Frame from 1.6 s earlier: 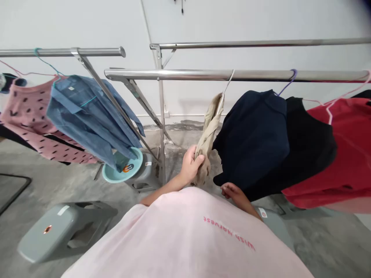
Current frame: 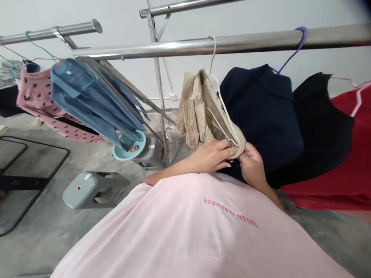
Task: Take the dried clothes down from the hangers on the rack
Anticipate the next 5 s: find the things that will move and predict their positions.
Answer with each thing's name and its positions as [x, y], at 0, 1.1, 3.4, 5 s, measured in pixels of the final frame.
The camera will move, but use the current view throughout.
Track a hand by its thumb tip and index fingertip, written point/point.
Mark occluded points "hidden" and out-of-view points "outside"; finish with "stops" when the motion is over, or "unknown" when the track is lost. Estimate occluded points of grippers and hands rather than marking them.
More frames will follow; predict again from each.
khaki garment: [203, 116] [204, 110] [228, 168] [232, 165]
navy blue shirt: [262, 120] [262, 120] [262, 120] [268, 135]
left hand: [236, 168]/[239, 151] [223, 158]/[223, 150] [225, 170]/[224, 166] [219, 163]/[218, 160]
right hand: [234, 148]/[232, 143] [220, 145]/[220, 141] [234, 175]/[228, 168] [312, 168]/[273, 136]

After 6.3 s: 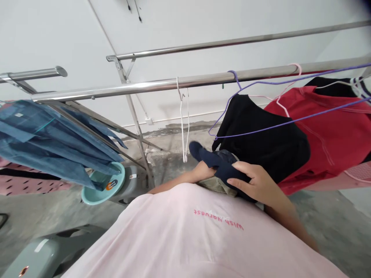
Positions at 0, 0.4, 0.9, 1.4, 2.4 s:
khaki garment: hidden [215, 183] [214, 183] [222, 183] [240, 183]
navy blue shirt: [226, 166] [237, 179] [243, 194] [249, 188] [258, 178]
plain black top: [267, 139] [267, 139] [267, 139] [267, 139] [306, 142]
right hand: [225, 177]/[229, 177] [245, 187]/[246, 186] [267, 214]/[258, 208] [304, 177]/[299, 173] [299, 134]/[286, 128]

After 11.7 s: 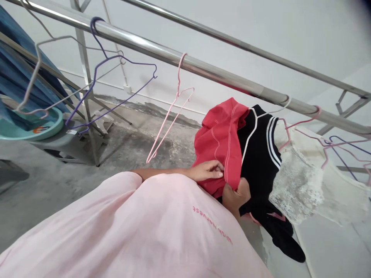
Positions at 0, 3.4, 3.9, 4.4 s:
red shirt: [220, 143] [266, 212] [268, 220] [268, 220]
black top with white-striped collar: [262, 162] [262, 162] [262, 162] [244, 172]
left hand: [225, 176]/[223, 173] [183, 168]/[184, 169] unknown
right hand: [231, 183]/[233, 191] [290, 207]/[287, 206] [317, 182]/[307, 168] [262, 191]/[267, 184]

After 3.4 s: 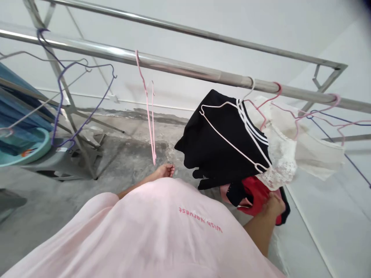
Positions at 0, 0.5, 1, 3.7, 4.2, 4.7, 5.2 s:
red shirt: [256, 195] [246, 215] stops
black top with white-striped collar: [223, 143] [223, 143] [213, 157] [247, 194] [274, 207] [308, 222] [284, 216]
right hand: [277, 186]/[275, 185] [285, 156]/[279, 145] [243, 174]/[248, 167] unknown

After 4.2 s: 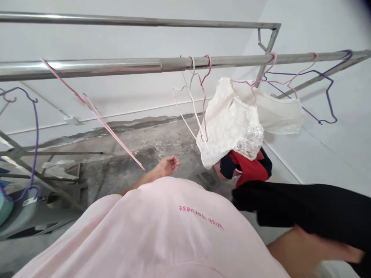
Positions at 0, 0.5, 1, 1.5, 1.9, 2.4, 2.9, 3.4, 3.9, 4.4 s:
black top with white-striped collar: [252, 171] [280, 173] [256, 179] stops
white lace top: [233, 125] [233, 125] [233, 125] [219, 137] [215, 140] [218, 132] [213, 132] [208, 137] [208, 148] [198, 158]
left hand: [176, 158]/[177, 160] [175, 161]/[176, 162] [168, 169]/[167, 170] [163, 170]/[163, 171] [165, 168]/[164, 169] [175, 162]/[174, 164] unknown

